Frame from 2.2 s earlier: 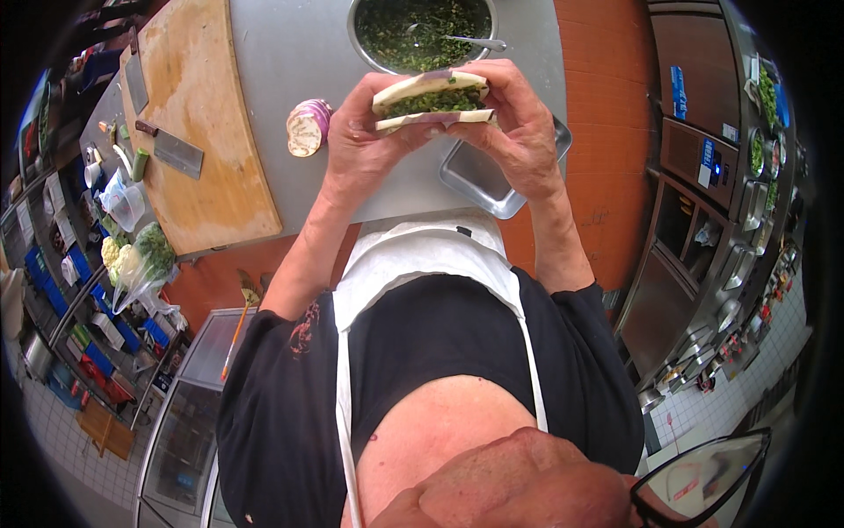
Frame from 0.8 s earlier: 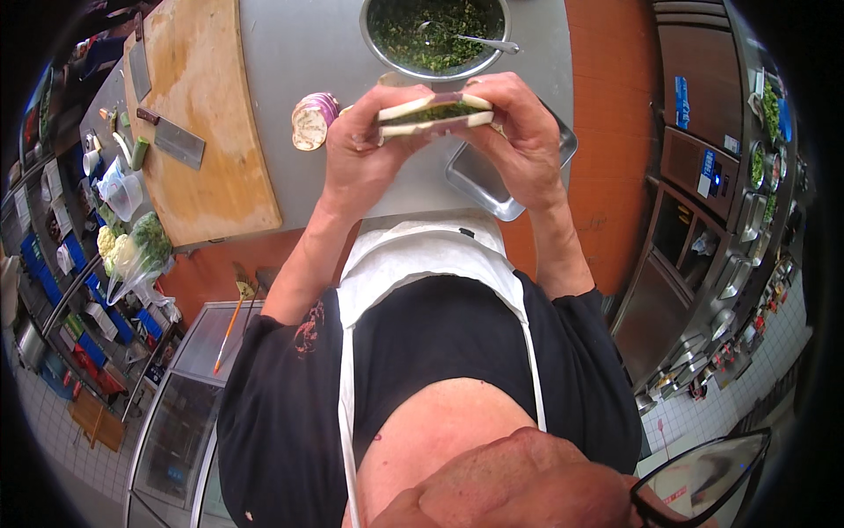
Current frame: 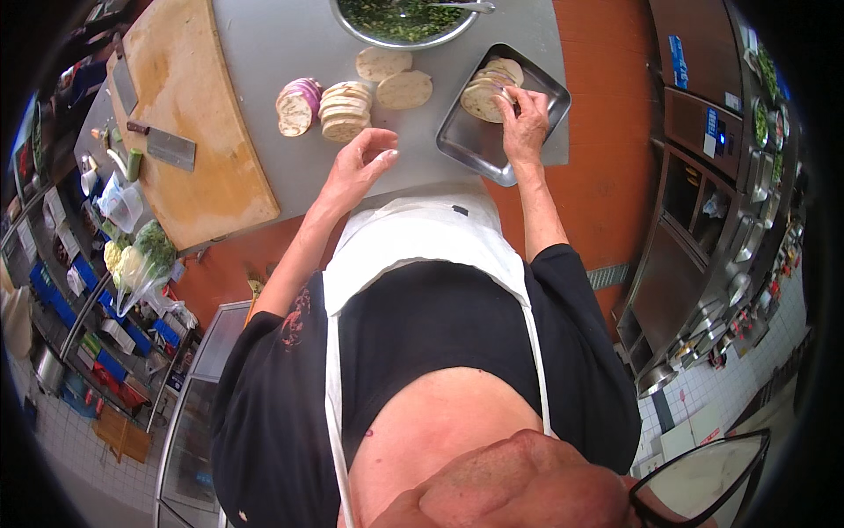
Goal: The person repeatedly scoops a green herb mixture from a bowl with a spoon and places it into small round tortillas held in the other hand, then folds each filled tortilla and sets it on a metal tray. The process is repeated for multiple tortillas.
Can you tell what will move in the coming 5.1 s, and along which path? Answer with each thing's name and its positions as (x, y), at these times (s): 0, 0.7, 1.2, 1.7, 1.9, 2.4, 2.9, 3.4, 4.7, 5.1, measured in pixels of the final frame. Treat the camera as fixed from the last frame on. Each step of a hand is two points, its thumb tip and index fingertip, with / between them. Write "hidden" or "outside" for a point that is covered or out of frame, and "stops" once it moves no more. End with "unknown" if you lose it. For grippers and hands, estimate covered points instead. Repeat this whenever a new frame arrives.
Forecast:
metal spoon: (462, 7) (462, 7) (462, 7) (452, 6) outside outside outside outside (425, 0) outside
round eggplant slice pocket: (404, 90) (389, 99) (383, 95) (344, 74) (341, 72) (329, 56) (321, 36) outside (318, 25) (344, 13)
left hand: (394, 154)/(395, 140) (370, 113)/(391, 108) (364, 94)/(373, 68) (326, 67)/(336, 59) (319, 64)/(334, 55) (300, 51)/(318, 41) (289, 36)/(306, 26) outside (283, 30)/(307, 15) (305, 12)/(328, 3)
right hand: (497, 99)/(508, 88) (409, 108)/(411, 94) (404, 95)/(395, 86) (483, 9)/(486, 4) outside outside outside outside outside outside

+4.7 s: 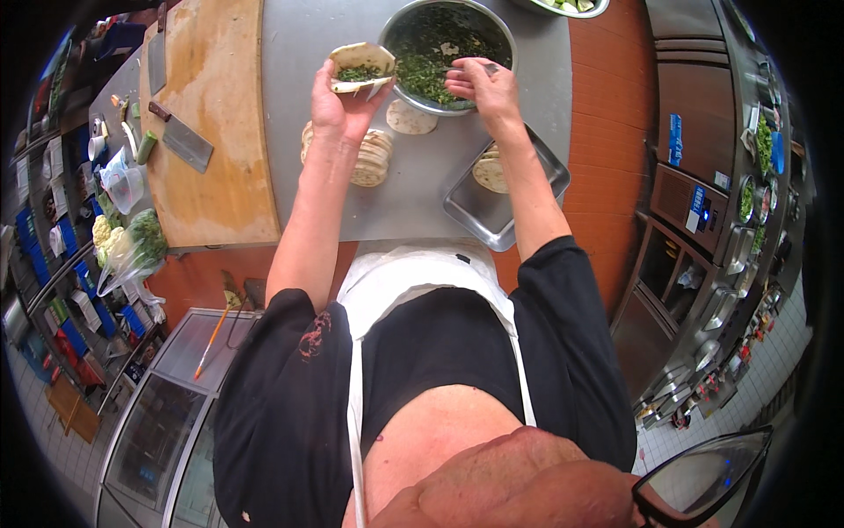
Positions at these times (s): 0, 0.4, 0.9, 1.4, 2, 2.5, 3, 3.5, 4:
metal spoon: (462, 66) (484, 57) (481, 67) (482, 74) (497, 80) stops
round eggplant slice pocket: (361, 67) (389, 62) (407, 63) (426, 61) (437, 61) (462, 64) (462, 61) (446, 81) (438, 87)
left hand: (330, 64)/(353, 54) (354, 52)/(375, 47) (374, 49)/(404, 40) (394, 48)/(429, 41) (407, 45)/(439, 40) (460, 87)/(451, 38) (433, 87)/(408, 53) (433, 98)/(417, 53) (432, 106)/(420, 67)
right hand: (467, 60)/(455, 64) (521, 74)/(498, 60) (495, 63)/(495, 55) (491, 94)/(492, 69) (463, 94)/(489, 40) (475, 85)/(484, 48) (481, 89)/(489, 49) (469, 95)/(473, 53) (453, 99)/(456, 67)

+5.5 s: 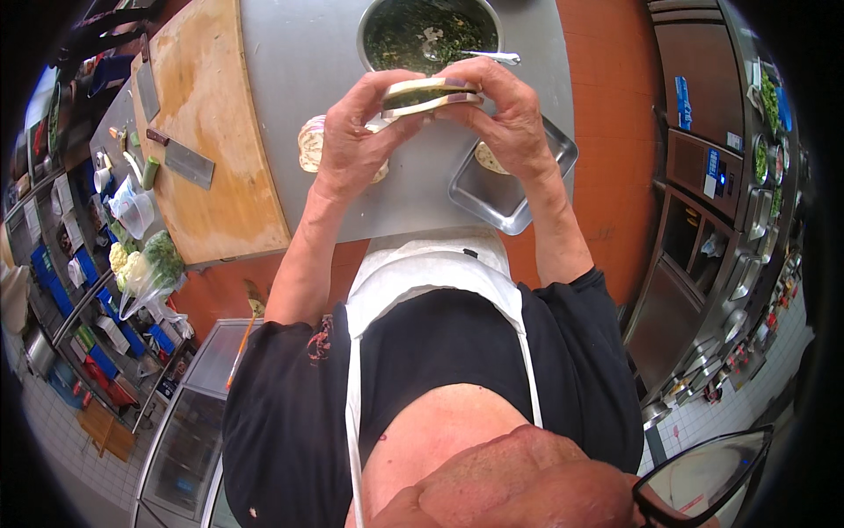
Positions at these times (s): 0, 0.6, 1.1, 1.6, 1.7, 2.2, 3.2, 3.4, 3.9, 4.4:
metal spoon: (488, 55) (488, 55) (488, 55) (488, 55) (488, 55) (488, 55) (489, 54) (467, 39) (458, 23) (441, 25)
round eggplant slice pocket: (430, 98) (479, 186) (486, 168) stops
round eggplant slice pocket: (411, 111) (411, 111) (411, 111) (403, 103) (405, 107) (399, 149) (374, 130) (363, 119) (343, 93) (337, 68)
left hand: (422, 117)/(414, 85) (446, 195)/(446, 162) (382, 207)/(382, 192) (369, 203)/(371, 193) (370, 201)/(372, 191) (386, 138)/(397, 129) (369, 120)/(366, 103) (350, 105)/(358, 96) (320, 87)/(335, 79) (308, 67)/(325, 58)
right hand: (442, 109)/(439, 80) (494, 187)/(497, 174) (487, 164)/(494, 151) (411, 106)/(438, 86) (410, 112)/(436, 98) (416, 157)/(431, 137) (504, 61)/(514, 55) (478, 40)/(476, 36) (463, 11)/(455, 15) (469, 16)/(455, 21)

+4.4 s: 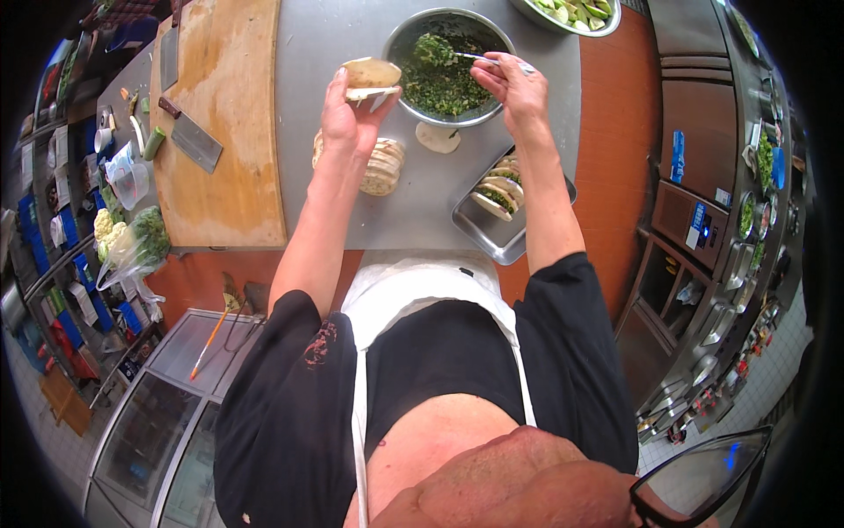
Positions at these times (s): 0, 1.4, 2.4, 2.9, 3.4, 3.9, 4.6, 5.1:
metal spoon: (475, 57) (499, 69) (488, 79) stops
round eggplant slice pocket: (371, 78) (393, 75) (431, 95) (433, 100) (482, 188) (472, 204) (487, 223) (491, 225)
left hand: (343, 70)/(359, 65) (362, 66)/(382, 60) (389, 73)/(429, 68) (399, 89)/(436, 75) (454, 209)/(455, 139) (453, 208)/(456, 164) (428, 240)/(432, 221) (395, 204)/(398, 197)
right hand: (503, 53)/(488, 55) (545, 86)/(525, 80) (434, 132)/(437, 105) (460, 138)/(511, 72) (482, 201)/(492, 151) (466, 202)/(478, 170) (490, 230)/(500, 221) (439, 146)/(459, 124)

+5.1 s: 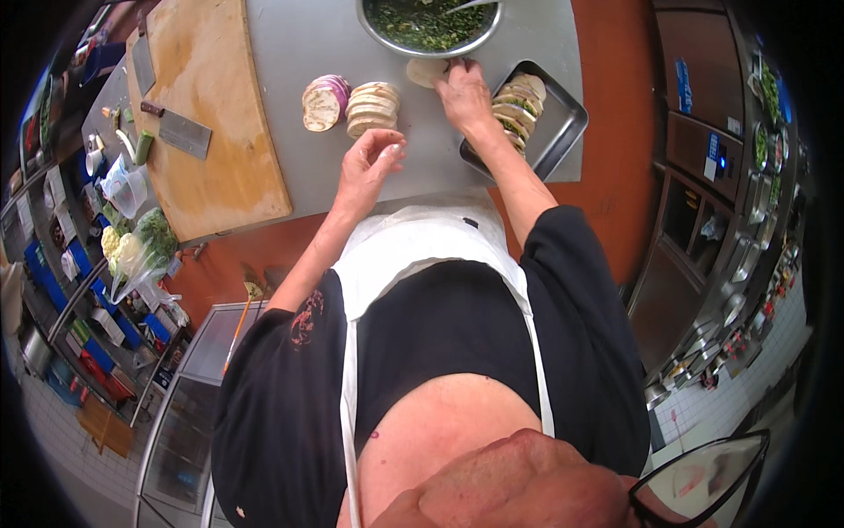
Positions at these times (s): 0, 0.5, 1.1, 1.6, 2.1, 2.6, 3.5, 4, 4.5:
metal spoon: (470, 5) (470, 5) (470, 5) (468, 3) (461, 14) outside (467, 8) outside outside
round eggplant slice pocket: (427, 71) (407, 96) (379, 80) (361, 71) (367, 60) (371, 53) (365, 45) (380, 17) (401, 8)
left hand: (396, 147)/(398, 140) (400, 88)/(399, 81) (381, 76)/(382, 65) (355, 66)/(365, 63) (359, 57)/(362, 52) (358, 42)/(367, 38) (354, 40)/(353, 41) (356, 10)/(363, 12) (367, 0)/outside
right hand: (434, 85)/(451, 61) (415, 105)/(430, 91) (509, 1)/outside outside (482, 13)/(485, 7) (446, 0)/(448, 3) (457, 7)/(449, 14) outside (487, 9)/outside

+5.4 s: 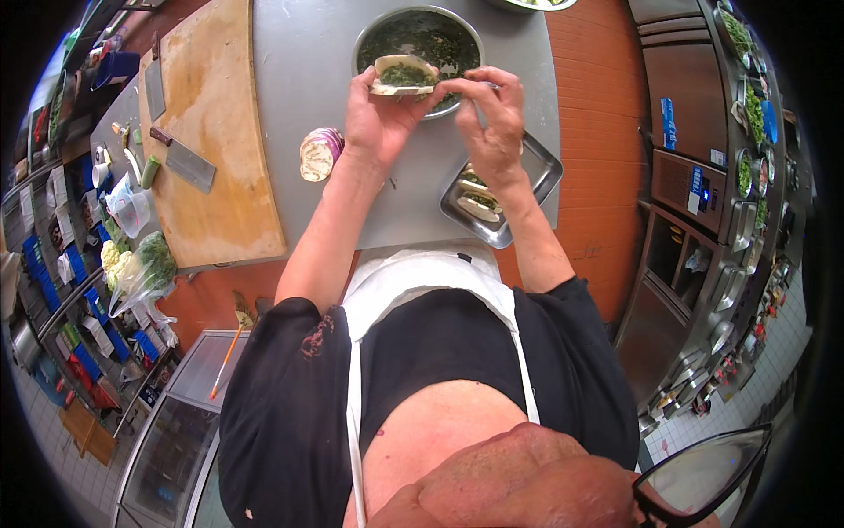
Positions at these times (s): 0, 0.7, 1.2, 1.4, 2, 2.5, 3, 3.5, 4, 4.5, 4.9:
round eggplant slice pocket: (404, 77) (433, 89) (439, 170) (433, 177) (420, 205) (421, 211) (485, 216) (464, 206) stops
round eggplant slice pocket: (364, 185) (364, 185) (364, 185) (364, 185) (364, 185) (364, 185) (364, 185) (364, 185) (358, 197) (380, 173) (366, 164)
left hand: (374, 68)/(412, 59) (414, 99)/(439, 75) (440, 202)/(429, 138) (427, 209)/(415, 150) (413, 230)/(401, 193) (415, 228)/(407, 201) (419, 237)/(420, 211) (356, 206)/(351, 193) (343, 194)/(343, 188) (364, 164)/(367, 135) (355, 149)/(363, 130)
right hand: (465, 97)/(450, 82) (442, 118)/(452, 68) (441, 230)/(441, 159) (417, 245)/(405, 186) (423, 231)/(427, 194) (425, 228)/(427, 203) (491, 231)/(496, 218) (463, 216)/(469, 203) (376, 204)/(375, 190) (408, 168)/(402, 165) (492, 86)/(514, 71)

